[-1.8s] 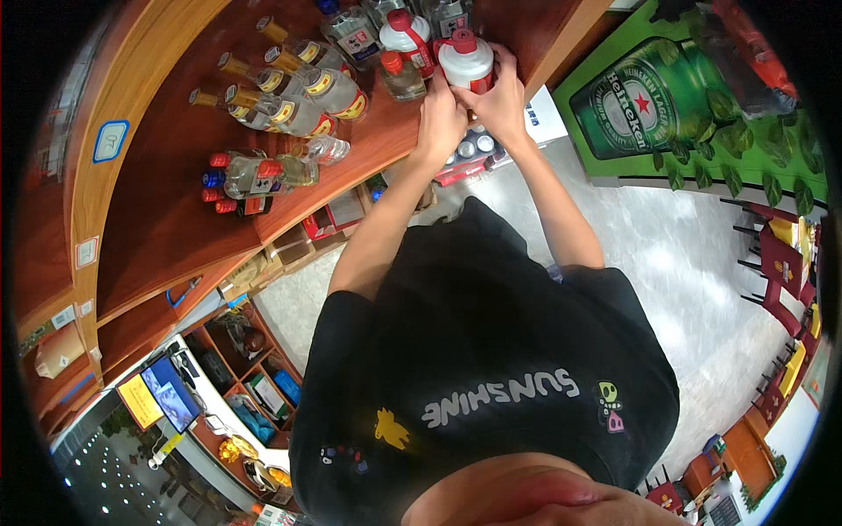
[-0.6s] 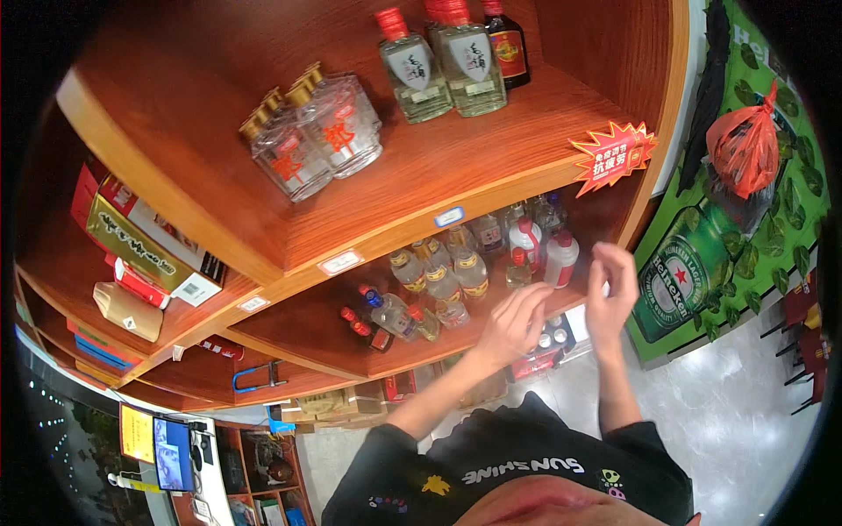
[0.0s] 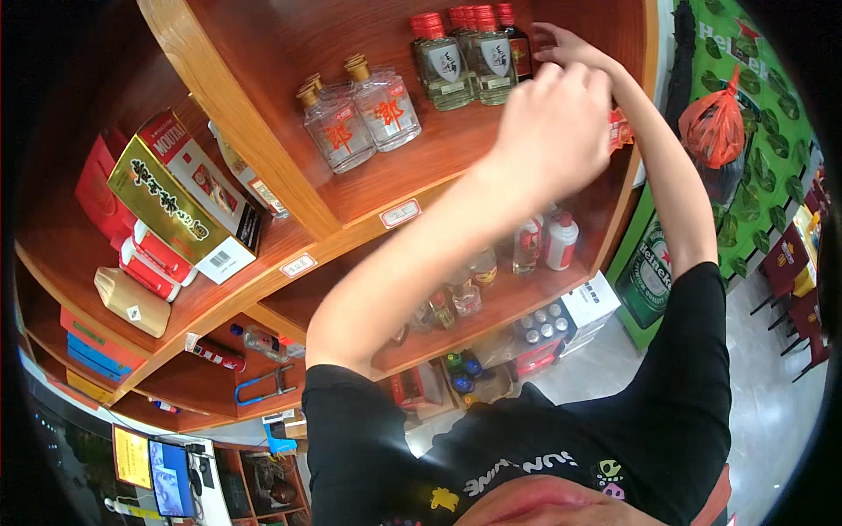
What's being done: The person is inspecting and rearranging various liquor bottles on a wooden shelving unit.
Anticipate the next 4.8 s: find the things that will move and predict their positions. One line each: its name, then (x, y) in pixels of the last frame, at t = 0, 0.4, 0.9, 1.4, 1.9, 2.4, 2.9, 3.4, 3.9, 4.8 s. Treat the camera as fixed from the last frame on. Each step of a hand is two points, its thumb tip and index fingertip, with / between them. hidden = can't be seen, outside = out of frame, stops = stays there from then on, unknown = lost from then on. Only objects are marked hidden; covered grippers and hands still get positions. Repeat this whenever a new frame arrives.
dark flask bottle with red cap and red label: (517, 50) (515, 40) (604, 26) (520, 306) (441, 375) (420, 374) (460, 374) (496, 345) (500, 350) (503, 354)
left hand: (602, 115)/(598, 96) (568, 93)/(564, 81) (584, 64)/(567, 40) (508, 335)/(501, 313) (428, 388)/(432, 377) (406, 380)/(413, 365) (438, 359)/(497, 359) (464, 349)/(498, 340) (467, 355)/(503, 345) (467, 355)/(502, 349)
right hand: (544, 53)/(536, 29) (514, 54)/(519, 48) (592, 33)/(598, 11) (534, 327)/(536, 284) (455, 368)/(450, 349) (434, 377)/(436, 352) (469, 367)/(464, 344) (500, 335)/(497, 319) (506, 341)/(499, 319) (525, 318)/(503, 314)

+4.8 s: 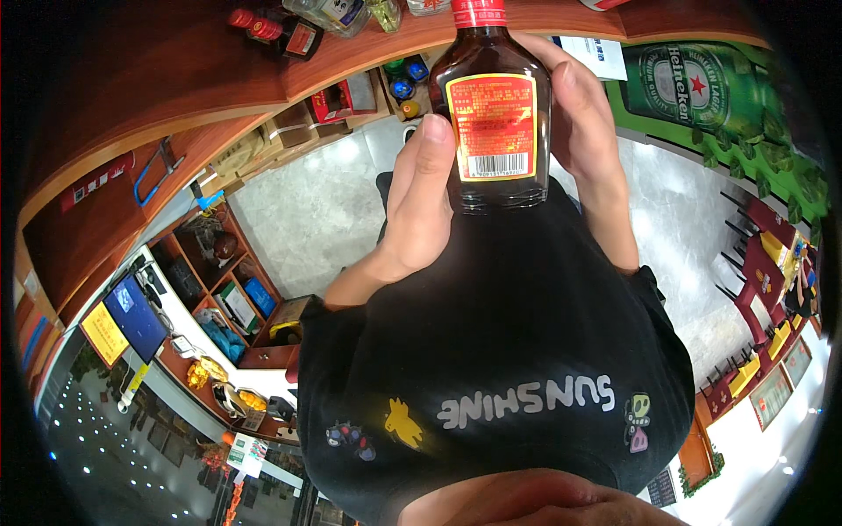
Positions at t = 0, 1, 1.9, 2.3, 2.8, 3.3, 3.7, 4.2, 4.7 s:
dark flask bottle with red cap and red label: (492, 116) (522, 31) outside outside outside stops
clear flask bottle with gold cap and red character: hidden hidden hidden hidden hidden hidden hidden (388, 113) (287, 178)
left hand: (418, 113)/(492, 106) (502, 54)/(505, 33) (500, 7)/outside (510, 23)/outside unknown
right hand: (556, 66)/(501, 36) (535, 50)/(538, 7) outside outside unknown

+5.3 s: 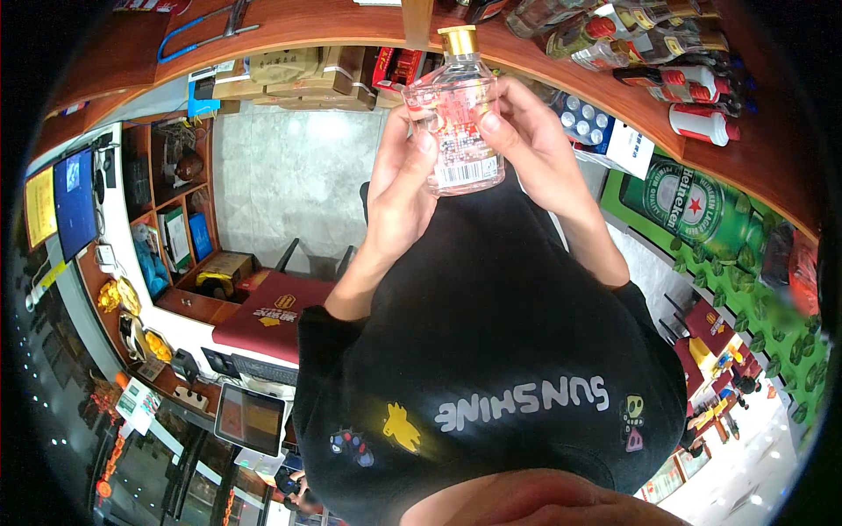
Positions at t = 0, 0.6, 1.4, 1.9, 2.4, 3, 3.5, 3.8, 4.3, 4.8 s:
clear flask bottle with gold cap and red character: (457, 126) (463, 149) (539, 227) (495, 195) (289, 149) (220, 128) (229, 79) (261, 29) outside outside
left hand: (422, 131)/(438, 96) (418, 157)/(446, 112) (519, 197)/(574, 213) (479, 204)/(492, 154) (262, 162)/(308, 117) (198, 135)/(255, 97) (213, 91)/(245, 55) (256, 43)/(260, 26) (297, 7)/outside (292, 6)/outside
right hand: (476, 120)/(468, 102) (531, 128)/(483, 95) (580, 215)/(543, 154) (500, 183)/(499, 140) (273, 139)/(287, 97) (221, 109)/(228, 76) (228, 69)/(242, 38) (255, 33)/(273, 1) (318, 2)/outside outside

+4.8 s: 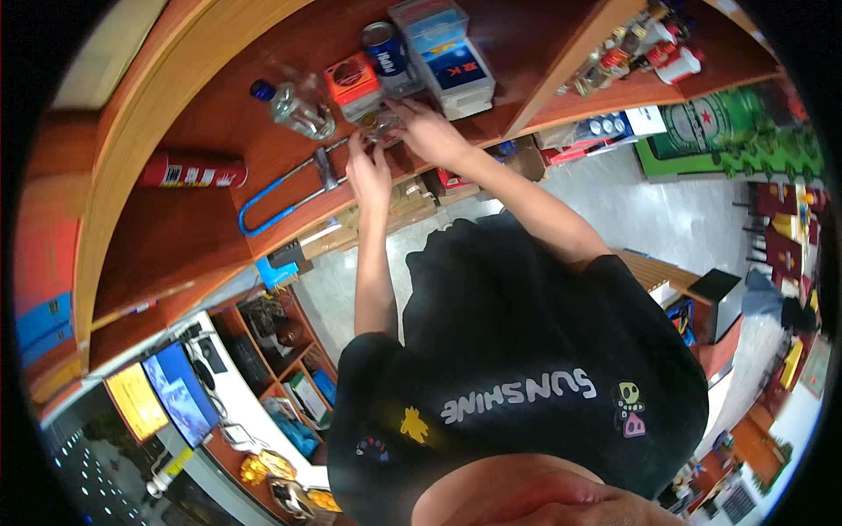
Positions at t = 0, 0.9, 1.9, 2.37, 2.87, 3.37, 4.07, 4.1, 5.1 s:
pale green flask bottle with red cap and shield label: (599, 74) (599, 74) (627, 123) (628, 165) (669, 183) (728, 181) (727, 142) (733, 142) hidden
left hand: (378, 144)/(362, 132) (591, 117)/(576, 91) (626, 136)/(614, 125) (615, 170)/(610, 166) (655, 179)/(652, 169) (724, 186)/(719, 170) (721, 166)/(709, 138) (726, 164)/(716, 135) unknown
right hand: (398, 131)/(392, 103) (625, 79)/(625, 65) (640, 136)/(627, 124) (641, 177)/(630, 173) (679, 196)/(667, 191) (732, 186)/(698, 174) (732, 163)/(722, 142) (737, 161)/(727, 140) unknown

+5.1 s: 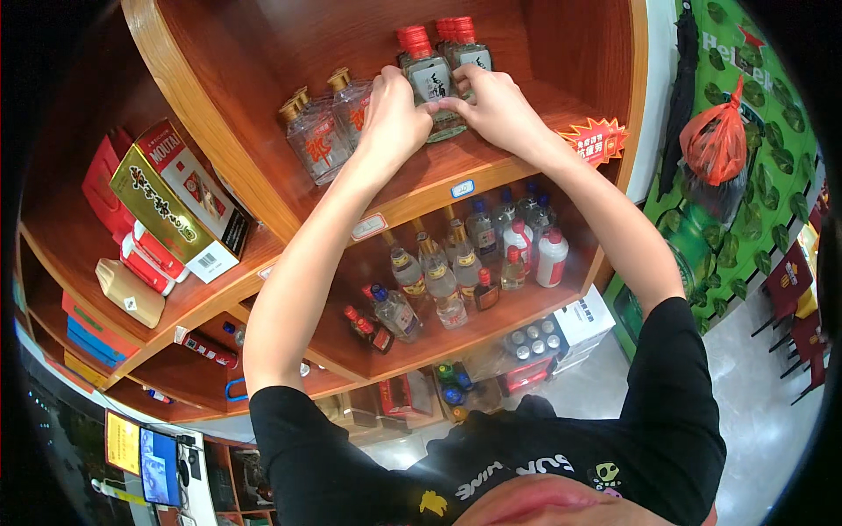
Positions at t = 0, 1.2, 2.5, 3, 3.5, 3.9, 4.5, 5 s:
dark flask bottle with red cap and red label: (485, 291) (485, 291) (487, 291) (492, 294) (496, 306) (492, 309) (511, 344) (511, 343)
left hand: (434, 100)/(404, 83) (441, 120)/(415, 82) outside outside outside/(343, 501) (483, 317)/(475, 308) (493, 344)/(498, 349) (497, 346)/(505, 331)
right hand: (445, 100)/(460, 83) (574, 195)/(573, 178) (493, 293)/(495, 272) (489, 304)/(492, 281) (493, 315)/(496, 296) (496, 320)/(496, 303) (523, 338)/(518, 342) (537, 341)/(503, 361)

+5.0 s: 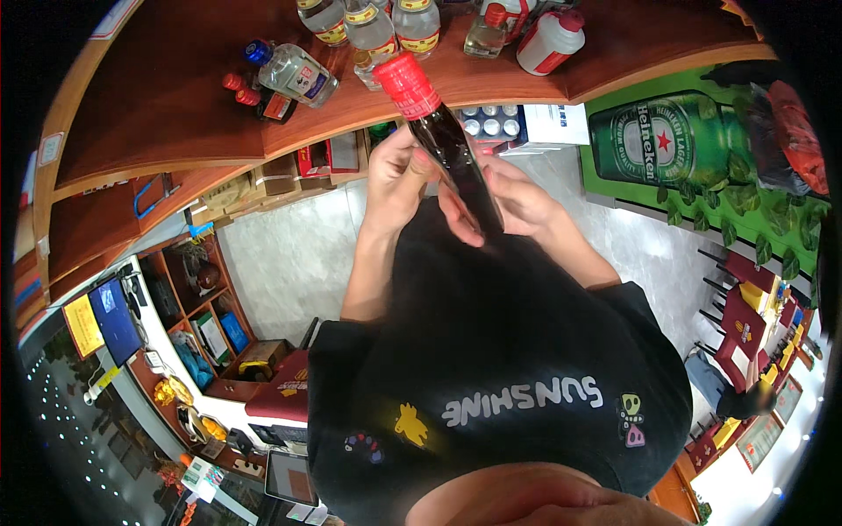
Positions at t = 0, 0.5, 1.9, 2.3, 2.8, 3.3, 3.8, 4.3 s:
right hand: (493, 164)/(432, 170) (471, 168)/(482, 147) unknown

